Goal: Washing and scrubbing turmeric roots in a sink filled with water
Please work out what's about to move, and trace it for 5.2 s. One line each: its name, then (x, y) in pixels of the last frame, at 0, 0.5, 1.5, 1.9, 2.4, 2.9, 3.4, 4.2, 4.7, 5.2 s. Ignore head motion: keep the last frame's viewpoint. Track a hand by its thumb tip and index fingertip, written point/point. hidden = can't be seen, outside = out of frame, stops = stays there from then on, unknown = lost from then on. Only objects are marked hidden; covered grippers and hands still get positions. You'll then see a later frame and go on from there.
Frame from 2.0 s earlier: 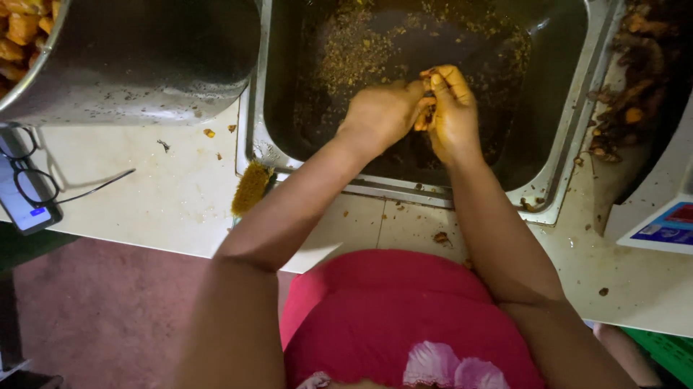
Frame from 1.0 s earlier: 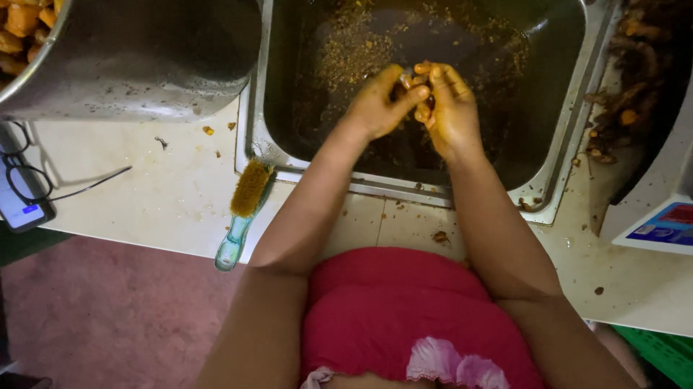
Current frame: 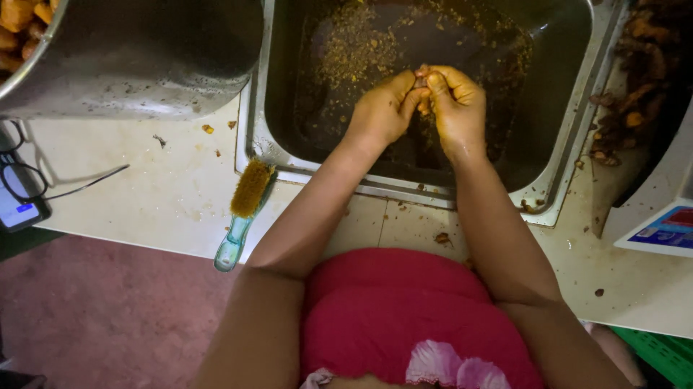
small dark-handled knife: (417, 83) (416, 82) (415, 78) (412, 74) (408, 69) hidden hidden hidden hidden hidden
single turmeric root: (422, 78) (420, 76) (424, 68) (426, 70) (427, 67) (436, 75) (429, 83) (430, 80) stops
left hand: (424, 90)/(418, 85) (422, 92)/(413, 81) (411, 92)/(412, 69) (413, 95)/(419, 74) (404, 79)/(413, 57) (410, 100)/(413, 71) (417, 97)/(418, 71) (416, 105)/(419, 59) (421, 103)/(425, 55) (419, 103)/(425, 61)
right hand: (431, 74)/(421, 74) (428, 73)/(417, 75) (421, 83)/(424, 52) (420, 81)/(423, 59) (427, 76)/(429, 50) (431, 87)/(429, 49) (414, 94)/(422, 67) (420, 88)/(420, 69) (421, 88)/(424, 60) (422, 79)/(424, 76)

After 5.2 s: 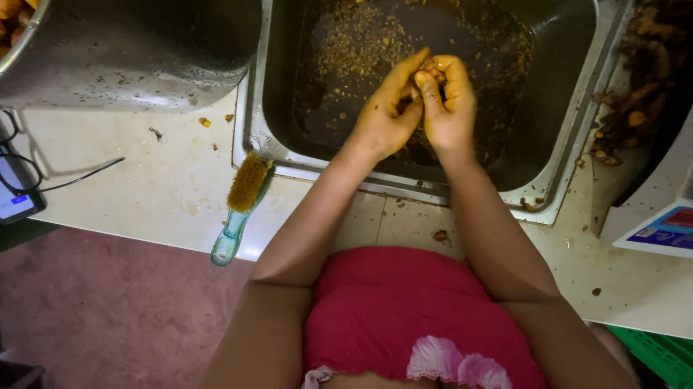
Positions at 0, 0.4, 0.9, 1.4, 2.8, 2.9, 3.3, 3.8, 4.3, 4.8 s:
small dark-handled knife: hidden hidden (423, 58) (425, 77) (440, 80) (441, 78) (432, 69) (421, 58) (443, 72) (431, 79)
single turmeric root: (433, 73) (444, 74) (439, 73) (435, 70) (447, 72) (445, 69) (442, 87) (436, 61) (438, 80) (437, 73)
left hand: (421, 99)/(428, 56) (426, 97)/(431, 53) (411, 74)/(418, 47) (414, 90)/(412, 30) (426, 91)/(447, 47) (429, 90)/(448, 46) (427, 83)/(440, 50) (418, 74)/(423, 41) (432, 80)/(437, 34) (421, 97)/(440, 43)
right hand: (424, 74)/(426, 71) (435, 69)/(433, 79) (452, 63)/(438, 59) (422, 81)/(422, 51) (464, 64)/(439, 64) (466, 63)/(441, 64) (460, 64)/(441, 68) (443, 68)/(434, 53) (429, 87)/(425, 54) (431, 85)/(431, 62)

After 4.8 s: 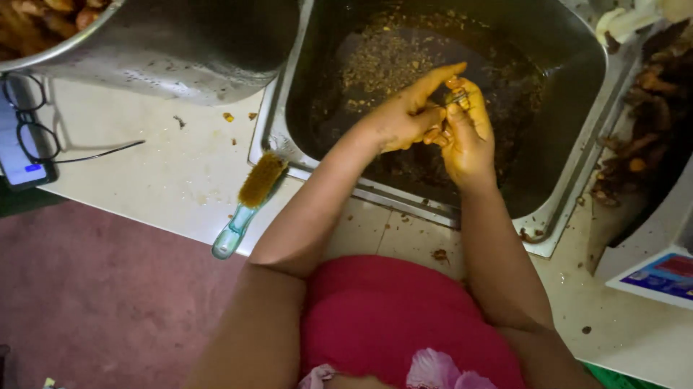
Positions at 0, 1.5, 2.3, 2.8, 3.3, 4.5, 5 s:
single turmeric root: (458, 95) (466, 92) (475, 93) (464, 96) stops
left hand: (440, 116)/(464, 68) (435, 108)/(459, 68) (442, 102)/(455, 60) (446, 116)/(469, 75) (435, 106)/(450, 63) (441, 115)/(458, 78) (435, 105)/(448, 71)
right hand: (452, 106)/(453, 85) (469, 100)/(463, 74) (500, 91)/(466, 101) (478, 96)/(462, 85) (482, 91)/(455, 83) (450, 103)/(447, 103) (495, 92)/(452, 93)

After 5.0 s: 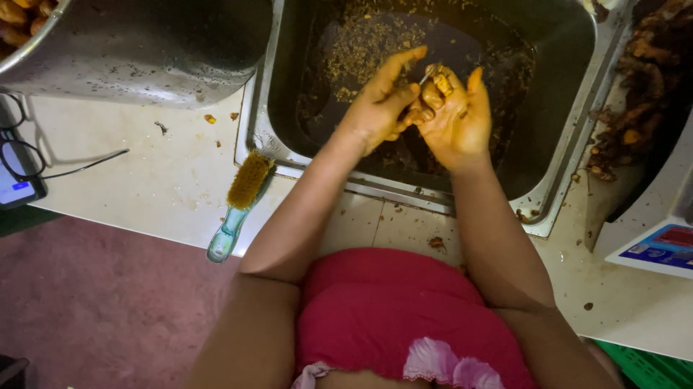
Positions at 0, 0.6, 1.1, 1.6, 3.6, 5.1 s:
single turmeric root: (442, 81) (428, 78) (443, 68) (435, 60) hidden hidden
left hand: (417, 91)/(427, 54) (374, 72)/(378, 67) (386, 70)/(393, 55) (414, 76)/(427, 55) (363, 64)/(373, 49) (383, 70)/(387, 70)
right hand: (477, 72)/(434, 77) (436, 86)/(420, 80) (441, 78)/(439, 66) (437, 68)/(441, 55) (424, 103)/(415, 112) (515, 69)/(452, 59)

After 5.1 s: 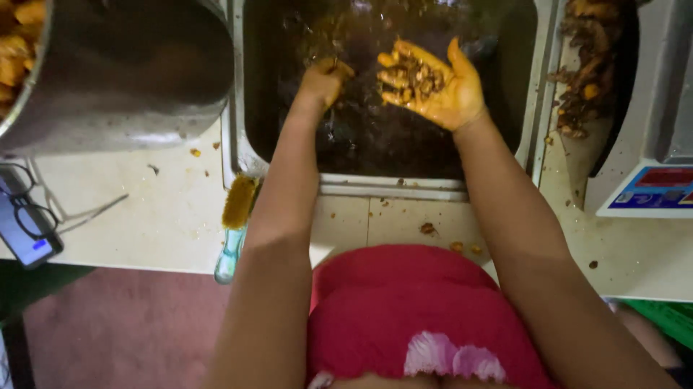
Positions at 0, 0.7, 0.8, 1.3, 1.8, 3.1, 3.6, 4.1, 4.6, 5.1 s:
handful of small turmeric pieces: (416, 78) (437, 54) (446, 48) (433, 83) (420, 120) (426, 79) (402, 95) (411, 65) (424, 73) (421, 73)
left hand: (343, 70)/(347, 70) (325, 82)/(327, 54) (317, 80)/(324, 55) (383, 124)/(379, 116) (408, 98)/(410, 101) (417, 99)/(417, 65) (372, 96)/(375, 101) (380, 48)/(400, 45) (367, 110)/(366, 111) (405, 72)/(403, 65)
right hand: (454, 40)/(398, 45) (437, 45)/(439, 39) (439, 50)/(443, 41) (405, 152)/(416, 148) (430, 109)/(425, 120) (436, 66)/(421, 70) (436, 66)/(408, 73) (451, 43)/(421, 43) (446, 51)/(424, 52) (441, 47)/(417, 50)

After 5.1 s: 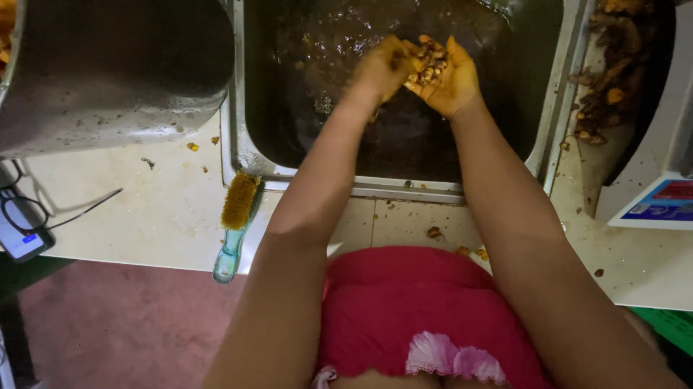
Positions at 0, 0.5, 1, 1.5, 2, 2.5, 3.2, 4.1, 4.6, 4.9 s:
handful of small turmeric pieces: (427, 63) (417, 62) (409, 64) (412, 63) (413, 55) (414, 58) (411, 57) (389, 65) (378, 67) (366, 74)
left hand: (409, 61)/(407, 53) (398, 65)/(398, 56) (398, 60)/(391, 51) (406, 65)/(402, 57) (399, 42)/(397, 38) (406, 46)/(407, 50) (418, 71)/(418, 56) (400, 39)/(405, 42) (385, 43)/(400, 45) (380, 46)/(375, 56)
right hand: (450, 35)/(423, 37) (443, 34)/(410, 35) (432, 34)/(394, 44) (434, 34)/(400, 37) (455, 25)/(423, 18) (442, 45)/(414, 25) (440, 35)/(413, 20) (412, 43)/(403, 31) (444, 37)/(435, 45) (419, 69)/(421, 76)

